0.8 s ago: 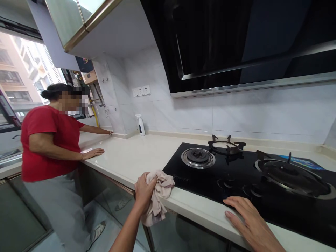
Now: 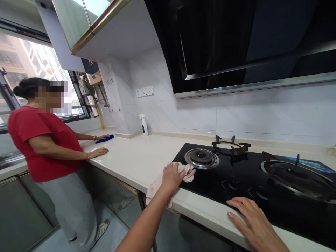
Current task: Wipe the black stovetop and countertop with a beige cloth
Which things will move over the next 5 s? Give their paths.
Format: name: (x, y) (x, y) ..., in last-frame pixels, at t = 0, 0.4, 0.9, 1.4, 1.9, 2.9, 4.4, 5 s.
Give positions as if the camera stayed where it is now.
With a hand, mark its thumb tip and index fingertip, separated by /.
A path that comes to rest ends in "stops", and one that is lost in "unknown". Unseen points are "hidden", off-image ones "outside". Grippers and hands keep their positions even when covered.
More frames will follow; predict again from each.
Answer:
beige cloth: (171, 182) (206, 188) (191, 179) (203, 183) (206, 192) (194, 178) (188, 177) (212, 185)
left hand: (185, 171)/(181, 167) (230, 190)/(222, 178) (205, 177)/(200, 166) (225, 184)/(216, 178) (224, 202)/(217, 192) (207, 181)/(201, 169) (198, 177)/(194, 169) (228, 191)/(221, 175)
right hand: (232, 216)/(226, 205) (230, 214)/(227, 208) (231, 213)/(226, 207) (231, 216)/(226, 206) (233, 214)/(232, 217) (231, 214)/(228, 209) (233, 213)/(230, 214) (241, 204)/(237, 204)

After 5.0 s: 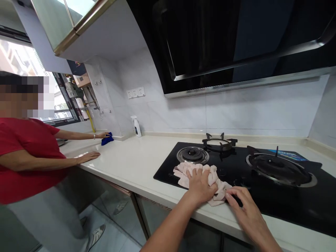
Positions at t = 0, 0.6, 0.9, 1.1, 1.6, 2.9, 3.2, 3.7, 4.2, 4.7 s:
beige cloth: (202, 181) (207, 198) (207, 199) (203, 199) (151, 185) (166, 196) (154, 190) (166, 195) (205, 209) (194, 209)
left hand: (216, 185)/(210, 171) (213, 206)/(211, 194) (213, 206)/(210, 194) (206, 204)/(204, 193) (154, 184)/(154, 176) (171, 197)/(171, 191) (157, 189)/(157, 184) (168, 196)/(168, 189) (209, 216)/(204, 207) (197, 212)/(194, 203)
right hand: (226, 195)/(224, 197) (225, 199)/(223, 201) (224, 200)/(222, 202) stops

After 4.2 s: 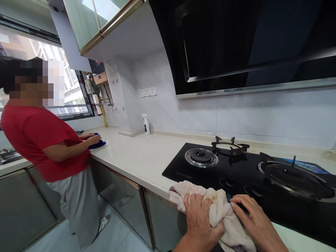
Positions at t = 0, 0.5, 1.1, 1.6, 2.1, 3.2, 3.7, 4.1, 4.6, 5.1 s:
beige cloth: (213, 209) (201, 207) (184, 198) stops
left hand: (216, 216)/(212, 207) (204, 211)/(202, 202) (184, 198)/(184, 192) stops

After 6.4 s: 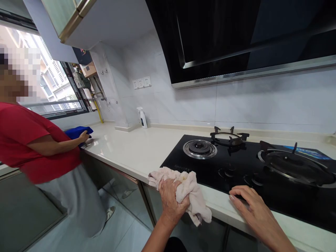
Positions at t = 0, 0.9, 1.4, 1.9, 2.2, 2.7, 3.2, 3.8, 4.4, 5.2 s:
beige cloth: (182, 191) (182, 191) (182, 191) (182, 191) (182, 192) (210, 202) (191, 193) (191, 159) (194, 172) (185, 175)
left hand: (184, 193)/(182, 184) (183, 193)/(182, 183) (183, 193)/(182, 184) (184, 193)/(182, 184) (184, 193)/(182, 184) (215, 206)/(211, 194) (192, 193)/(193, 184) (199, 159)/(196, 149) (203, 177)/(201, 169) (193, 180)/(192, 168)
right hand: (231, 197)/(230, 198) (230, 197)/(230, 198) (231, 197)/(230, 198) (231, 197)/(230, 197) (231, 197)/(230, 197) (234, 194)/(231, 193) (238, 191)/(233, 192) (234, 191)/(230, 194) (229, 195)/(228, 198) (230, 190)/(228, 190)

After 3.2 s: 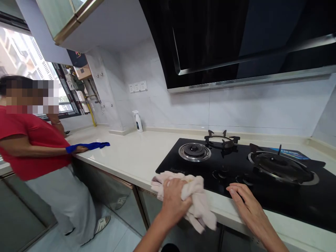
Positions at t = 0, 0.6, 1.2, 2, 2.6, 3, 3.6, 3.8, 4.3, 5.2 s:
beige cloth: (186, 196) (187, 162) (190, 175) (181, 178) (215, 195) (244, 203) (288, 200) (273, 187) (249, 167) (226, 184)
left hand: (188, 196)/(188, 186) (194, 162)/(192, 152) (199, 179)/(196, 171) (189, 183)/(188, 170) (175, 171)/(176, 168) (165, 166)/(165, 163) stops
right hand: (231, 191)/(226, 193) (227, 191)/(224, 195) (222, 196)/(222, 199) (224, 190)/(222, 191) (199, 198)/(198, 182) (236, 192)/(230, 189) (266, 179)/(269, 179) (245, 168)/(249, 163) (223, 165)/(226, 160) (208, 193)/(217, 200)

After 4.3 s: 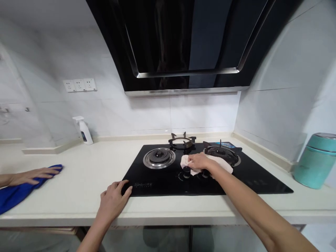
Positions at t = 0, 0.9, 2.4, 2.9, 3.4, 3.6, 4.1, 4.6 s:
beige cloth: (206, 164) (192, 187) (186, 157) (201, 161) (209, 165) (210, 166) (238, 178) (218, 185)
right hand: (187, 167)/(189, 162) (177, 203)/(186, 207) (179, 161)/(179, 156) (204, 162)/(197, 160) (215, 168)/(207, 163) (218, 170)/(209, 165) (239, 178)/(233, 172) (206, 189)/(208, 184)

